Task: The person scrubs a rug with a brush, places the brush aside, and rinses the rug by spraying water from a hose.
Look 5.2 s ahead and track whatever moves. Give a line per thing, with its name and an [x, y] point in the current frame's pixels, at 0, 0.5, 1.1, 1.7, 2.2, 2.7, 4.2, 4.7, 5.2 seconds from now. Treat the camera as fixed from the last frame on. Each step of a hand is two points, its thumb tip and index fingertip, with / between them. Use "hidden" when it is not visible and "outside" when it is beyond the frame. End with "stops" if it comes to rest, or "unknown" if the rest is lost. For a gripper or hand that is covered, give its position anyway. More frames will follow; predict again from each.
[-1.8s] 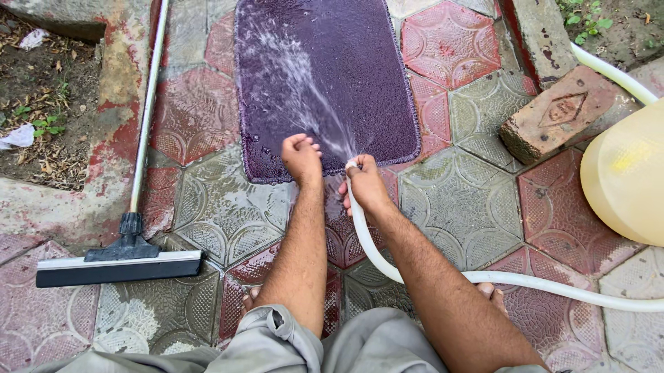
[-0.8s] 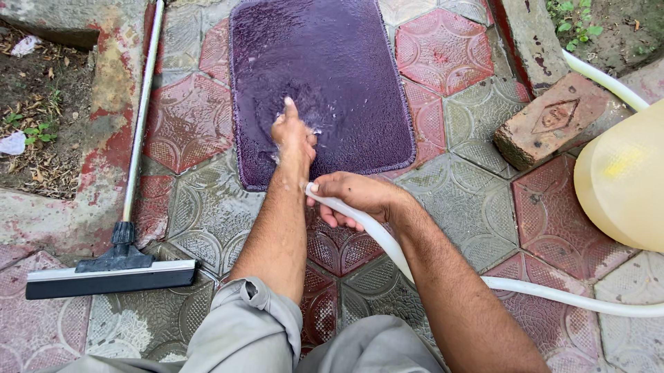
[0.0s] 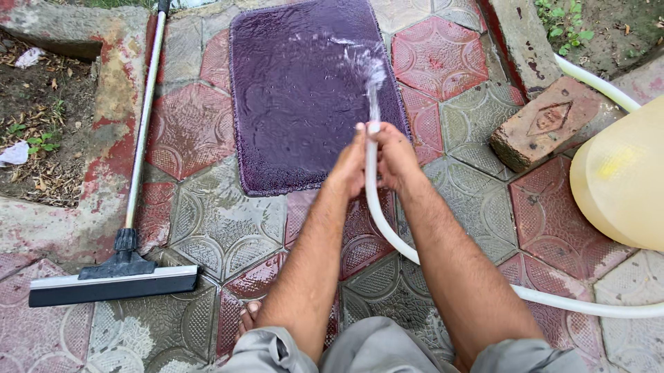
white garden hose: [382, 224] [382, 238] [384, 229] [389, 214] [399, 219] [402, 229] [398, 224] [400, 223] [396, 231]
left hand: [359, 128]/[380, 149] [403, 171]/[403, 178] [376, 141]/[385, 166] [360, 145]/[367, 139] [358, 135]/[358, 149] [360, 133]/[363, 140] [374, 135]/[378, 144] [369, 135]/[375, 145] [374, 141]/[379, 150]
right hand: [374, 132]/[369, 128] [391, 82]/[389, 75] [360, 105]/[371, 97] [358, 136]/[354, 126] [378, 124]/[373, 121] [385, 133]/[382, 132] [384, 132]/[381, 134] [379, 133]/[374, 139] [381, 140]/[371, 146]

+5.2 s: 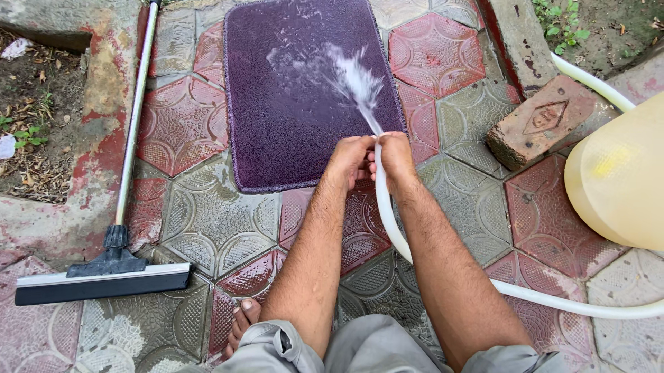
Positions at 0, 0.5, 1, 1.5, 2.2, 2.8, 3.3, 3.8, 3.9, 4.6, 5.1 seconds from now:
white garden hose: [392, 230] [399, 236] [400, 243] [394, 241] [363, 231] [364, 191] [375, 192] [372, 203] [372, 203] [370, 212] [372, 216]
left hand: [371, 139]/[376, 148] [385, 145]/[384, 154] [382, 155]/[385, 165] [353, 162]/[357, 176] [303, 177]/[310, 195] [294, 93]/[305, 103] [329, 77]/[341, 94] [358, 86]/[363, 93] [361, 89]/[367, 95] [372, 99]/[376, 105] [349, 97]/[356, 112]
right hand: [379, 138]/[368, 143] [395, 144]/[386, 149] [389, 155]/[379, 162] [358, 161]/[352, 171] [311, 178]/[307, 192] [305, 87]/[298, 101] [336, 75]/[327, 86] [365, 83]/[355, 89] [367, 82]/[357, 88] [377, 94]/[368, 98] [354, 93]/[346, 104]

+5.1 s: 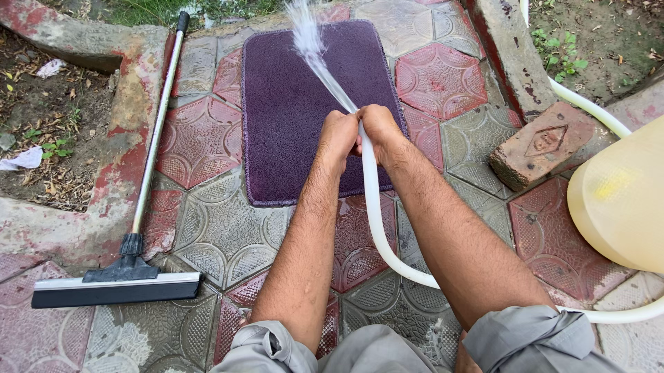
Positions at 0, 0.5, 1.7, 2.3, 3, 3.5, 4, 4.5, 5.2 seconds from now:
white garden hose: [377, 230] [380, 235] [368, 250] [370, 258] [367, 259] [373, 263] [368, 259] [389, 233] [399, 226]
left hand: [356, 117]/[363, 131] [344, 119]/[354, 133] [377, 139]/[381, 152] [388, 147]/[389, 157] [383, 149]/[388, 159] [372, 151]/[376, 160] [377, 151]/[380, 164] [381, 114]/[384, 118] [367, 117]/[361, 124]
right hand: [361, 113]/[353, 123] [353, 117]/[346, 130] [383, 139]/[372, 145] [393, 145]/[381, 148] [388, 147]/[380, 152] [378, 151]/[371, 160] [381, 150]/[371, 157] [379, 95]/[373, 108] [346, 99]/[337, 101]

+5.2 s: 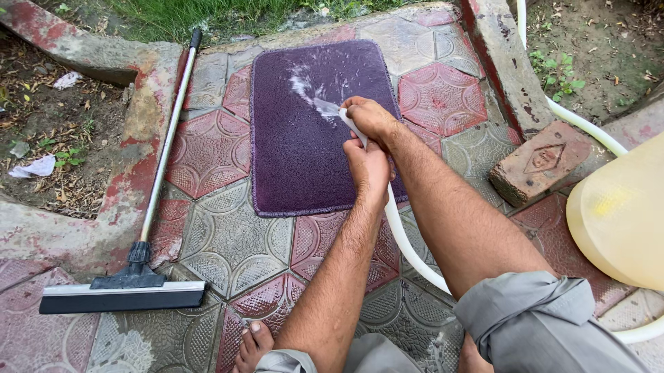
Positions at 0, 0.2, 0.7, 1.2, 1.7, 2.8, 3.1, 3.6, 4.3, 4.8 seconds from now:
white garden hose: [403, 240] [400, 241] [402, 244] [405, 243] [405, 247] [402, 250] [404, 250] [408, 253] [414, 258] [417, 259]
left hand: [372, 133]/[366, 139] [374, 135]/[369, 141] [377, 136]/[373, 141] [377, 138]/[373, 142] [382, 136]/[382, 142] [389, 141]/[391, 146] [387, 140]/[386, 147] [383, 139]/[379, 145] stops
right hand: [351, 115]/[342, 116] [351, 115]/[346, 117] [358, 113]/[354, 114] [358, 111]/[355, 112] [373, 108]/[370, 110] [394, 106]/[394, 108] [384, 112]/[380, 112] [366, 112]/[363, 113] [354, 126]/[351, 133] [355, 130]/[351, 137]

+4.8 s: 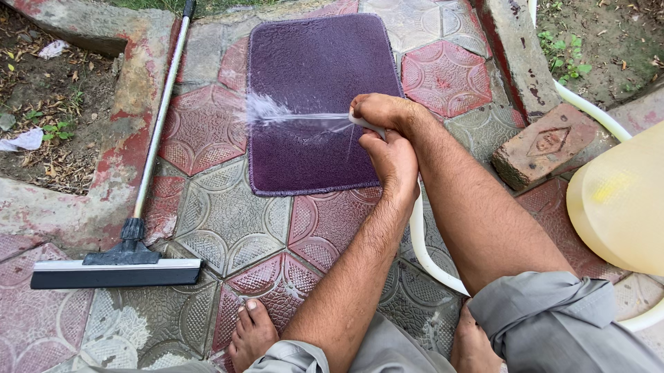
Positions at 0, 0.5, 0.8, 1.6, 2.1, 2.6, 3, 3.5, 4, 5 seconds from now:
white garden hose: [419, 247] [415, 245] [414, 247] [404, 249] [406, 252] [406, 258] [413, 268] [418, 270] [421, 265] [420, 262]
left hand: [392, 127]/[380, 131] [390, 126]/[386, 130] [394, 127]/[391, 133] [405, 132]/[404, 137] [409, 130]/[411, 138] [417, 134]/[419, 145] [434, 150]/[437, 157] [428, 150]/[416, 156] [410, 140]/[400, 148] [387, 138]/[380, 144]
right hand: [360, 114]/[355, 121] [372, 106]/[369, 106] [381, 108]/[378, 108] [403, 111]/[404, 112] [411, 106]/[412, 106] [415, 124]/[415, 130] [418, 139]/[416, 147] [401, 141]/[398, 149] [377, 137]/[373, 146] [349, 136]/[346, 150]

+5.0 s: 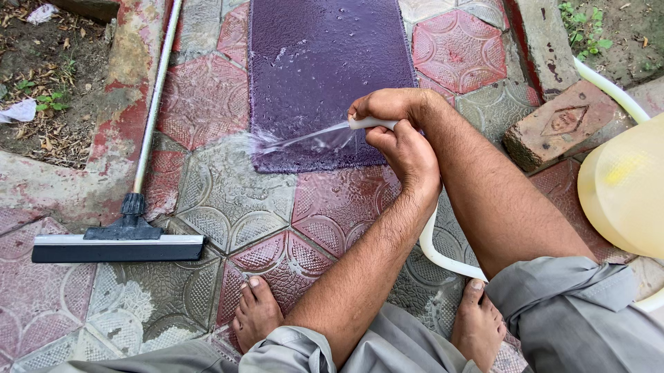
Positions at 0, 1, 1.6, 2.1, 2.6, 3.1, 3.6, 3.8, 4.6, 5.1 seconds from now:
left hand: [399, 118]/[391, 125] [393, 125]/[386, 119] [392, 125]/[387, 115] [393, 128]/[394, 118] [395, 127]/[399, 115] [407, 129]/[411, 122] [416, 132]/[416, 129] [421, 133]/[423, 132] [425, 134]/[410, 133] [414, 138]/[400, 143]
right hand: [358, 116]/[355, 130] [360, 95]/[360, 100] [369, 82]/[372, 83] [381, 78]/[385, 77] [397, 74]/[403, 73] [406, 84]/[411, 84] [407, 103]/[405, 101] [409, 109]/[406, 109] [394, 127]/[392, 131] [381, 136]/[378, 143]

